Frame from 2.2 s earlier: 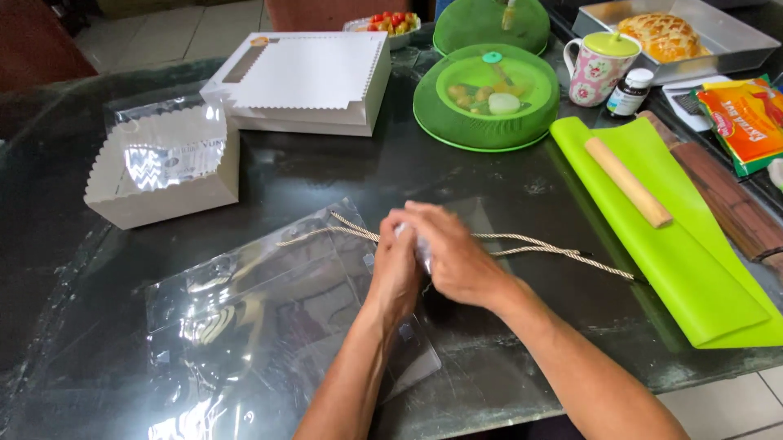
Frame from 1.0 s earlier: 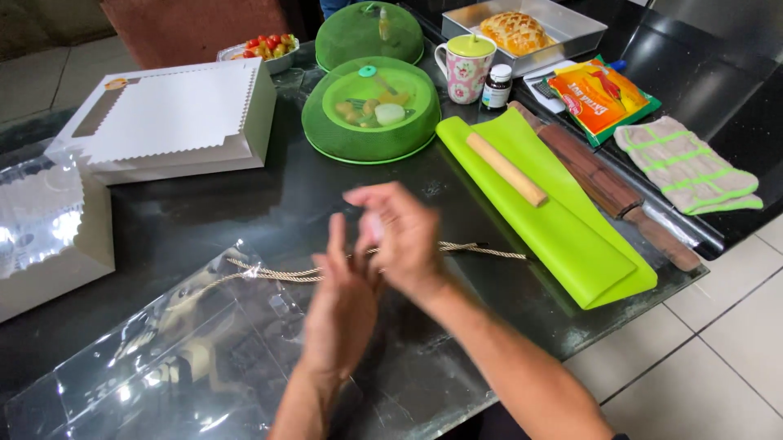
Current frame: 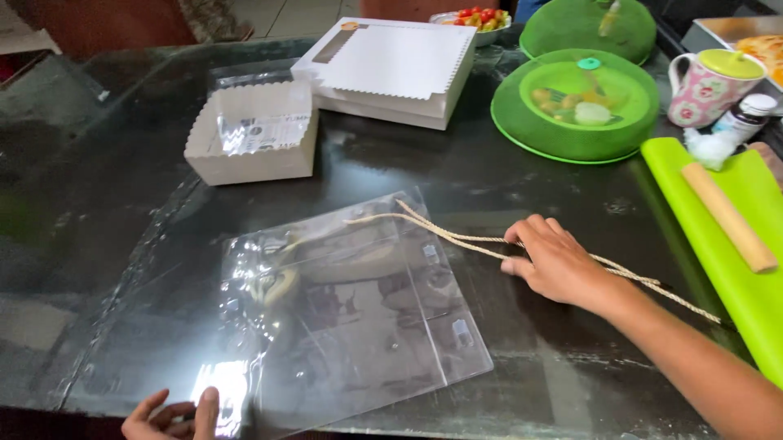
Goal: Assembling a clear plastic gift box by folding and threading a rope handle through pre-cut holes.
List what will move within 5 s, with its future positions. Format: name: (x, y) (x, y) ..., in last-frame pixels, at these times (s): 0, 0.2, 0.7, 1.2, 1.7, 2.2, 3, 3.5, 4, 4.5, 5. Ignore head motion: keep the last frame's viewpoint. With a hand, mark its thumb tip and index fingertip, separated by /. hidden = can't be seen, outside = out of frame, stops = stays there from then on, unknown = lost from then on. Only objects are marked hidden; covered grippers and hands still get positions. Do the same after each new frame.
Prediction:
clear plastic gift box sheet: (349, 315) (349, 315) (336, 312) (346, 309) (343, 308) (348, 312) (341, 296) (354, 289) (350, 302) (385, 307) (415, 311)
pair of beige rope handles: (520, 251) (528, 245) (651, 195) stops
right hand: (508, 263)/(511, 242) (530, 240)/(531, 239) (460, 244)/(456, 229) (433, 248)/(433, 246) (451, 248)/(452, 245) (440, 246)/(436, 245) (664, 165)/(661, 159) (713, 154)/(717, 151) unknown

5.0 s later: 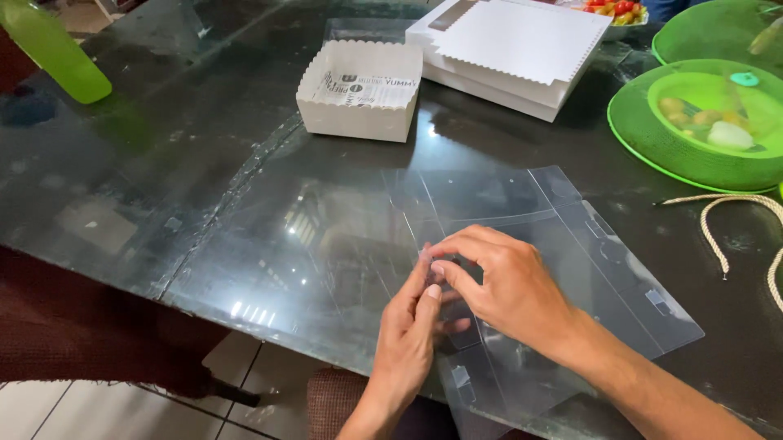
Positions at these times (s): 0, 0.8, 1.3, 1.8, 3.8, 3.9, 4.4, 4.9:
clear plastic gift box sheet: (520, 287) (496, 275) (524, 273) (605, 263) (598, 248) (596, 249) (600, 239) (600, 240)
left hand: (433, 288)/(431, 250) (405, 288)/(402, 248) (425, 267)/(421, 234) (515, 269)/(507, 224) unknown
right hand: (440, 269)/(435, 254) outside outside (622, 269)/(615, 232) (666, 340)/(648, 273) (665, 339)/(647, 271) (677, 328)/(657, 266) (671, 333)/(652, 270)

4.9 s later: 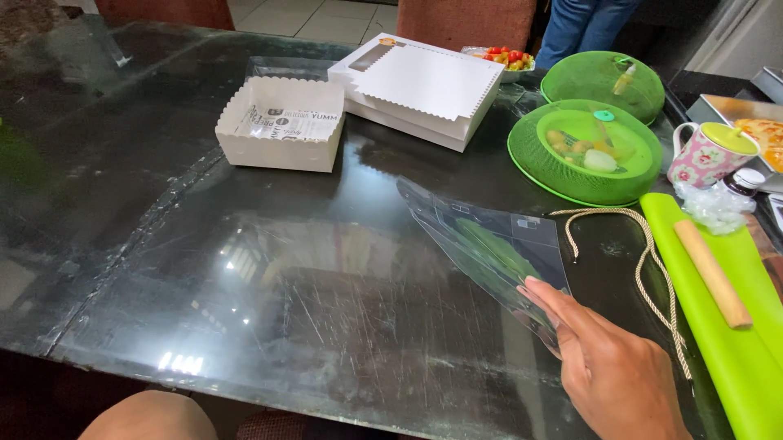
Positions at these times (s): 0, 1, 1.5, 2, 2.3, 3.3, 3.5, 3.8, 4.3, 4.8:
clear plastic gift box sheet: (492, 254) (521, 204) (468, 218) (445, 147) (507, 179) (416, 238) (439, 214) (502, 172) (465, 204) (490, 231)
left hand: (288, 191)/(261, 168) (564, 327)/(554, 289) (455, 272)/(451, 245) (381, 135)/(423, 82) (545, 232)/(539, 160) (519, 227)/(511, 175) (437, 152)/(477, 114) (444, 93)/(526, 84) (423, 133)/(500, 162) (363, 185)/(439, 203)
right hand: (552, 327)/(531, 275) (570, 266)/(564, 222) (550, 257)/(540, 213) (474, 336)/(476, 287) (646, 238)/(654, 158) (552, 231)/(531, 175) (556, 272)/(569, 168) (488, 265)/(483, 200) (456, 320)/(439, 199) (485, 262)/(510, 152)

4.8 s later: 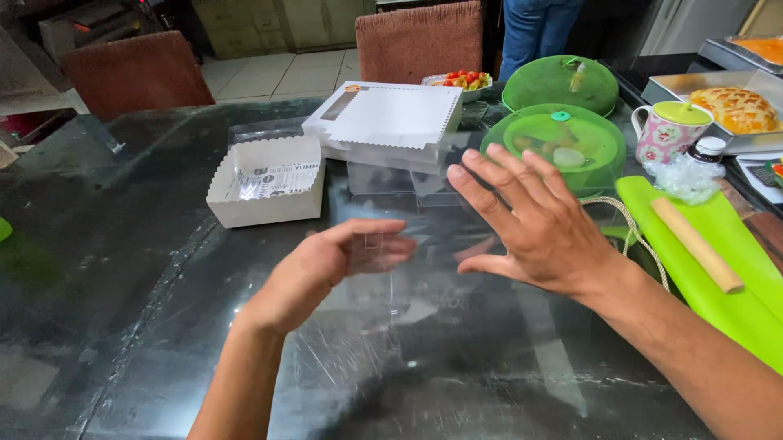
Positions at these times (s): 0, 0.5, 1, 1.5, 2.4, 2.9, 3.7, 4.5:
clear plastic gift box sheet: (453, 244) (468, 237) (469, 281) (455, 276) (436, 261) (438, 137) (419, 180) (468, 222)
left hand: (325, 225)/(403, 226) (389, 247)/(400, 218) (401, 241)/(351, 197) (412, 231)/(405, 199) (399, 214)/(400, 194) (323, 158)/(327, 149) (352, 218)/(367, 206) (335, 227)/(270, 160)
right hand: (461, 272)/(456, 171) (430, 269)/(439, 177) (428, 249)/(432, 207) (447, 243)/(448, 205) (500, 207)/(495, 182) (525, 234)/(588, 142) (512, 217)/(513, 132) (479, 245)/(494, 141)

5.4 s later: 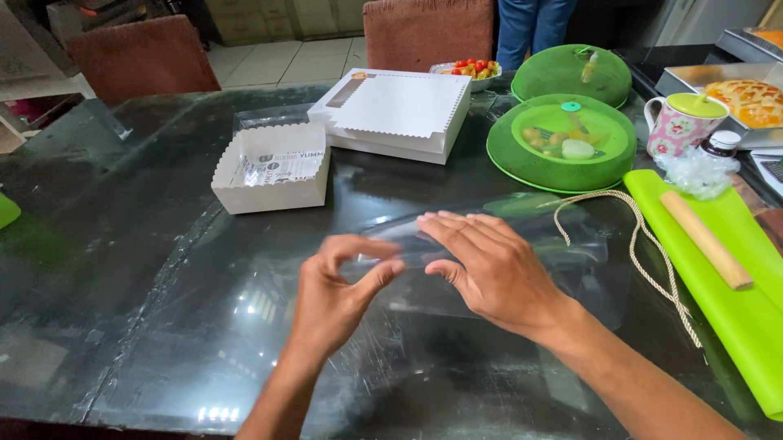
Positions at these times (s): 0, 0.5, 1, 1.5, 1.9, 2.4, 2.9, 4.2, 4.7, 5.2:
clear plastic gift box sheet: (471, 257) (454, 254) (453, 250) (434, 248) (437, 252) (450, 183) (447, 212) (425, 155) (425, 153) (535, 198)
left hand: (399, 268)/(395, 258) (393, 253)/(391, 255) (401, 246)/(401, 248) (398, 247)/(403, 238) (419, 244)/(424, 246) (343, 180)/(369, 175) (371, 212)/(366, 188) (314, 211)/(357, 166) (316, 217)/(351, 172) (392, 228)/(418, 187)
right hand: (428, 270)/(425, 219) (437, 270)/(434, 223) (453, 254)/(448, 222) (480, 244)/(473, 220) (474, 247)/(467, 226) (571, 245)/(609, 127) (534, 238)/(541, 176) (565, 265)/(534, 255) (589, 267)/(533, 265) (466, 247)/(452, 227)

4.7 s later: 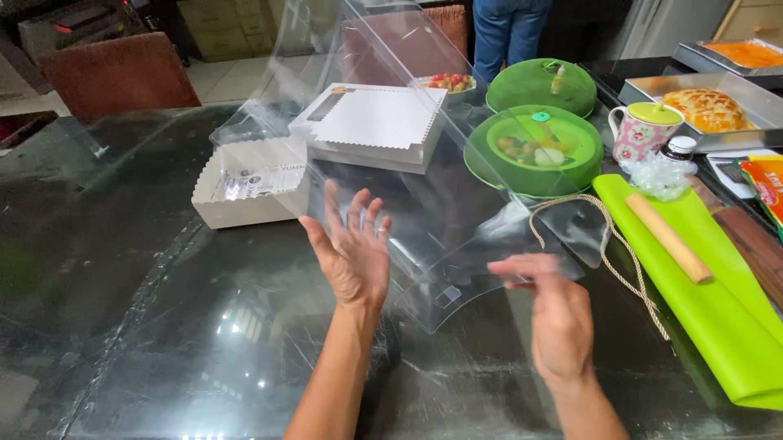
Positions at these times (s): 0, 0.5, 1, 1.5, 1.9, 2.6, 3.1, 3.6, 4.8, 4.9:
clear plastic gift box sheet: (404, 159) (508, 198) (454, 225) (493, 212) (522, 241) (446, 229) (468, 243) (497, 248) (495, 268) (488, 268)
left hand: (299, 223)/(333, 179) (374, 231)/(398, 192) (366, 241)/(403, 209) (373, 243)/(401, 216) (394, 230)/(415, 211) (323, 240)/(349, 184) (333, 250)/(340, 181) (364, 205)/(321, 86) (338, 193)/(364, 218) (340, 191)/(349, 227)
right hand: (560, 261)/(509, 262) (446, 248)/(431, 230) (405, 253)/(391, 221) (408, 258)/(387, 222) (436, 258)/(425, 219) (731, 157)/(676, 98) (673, 146)/(590, 214) (742, 119)/(633, 201) (685, 141)/(611, 210) (681, 142)/(612, 216)

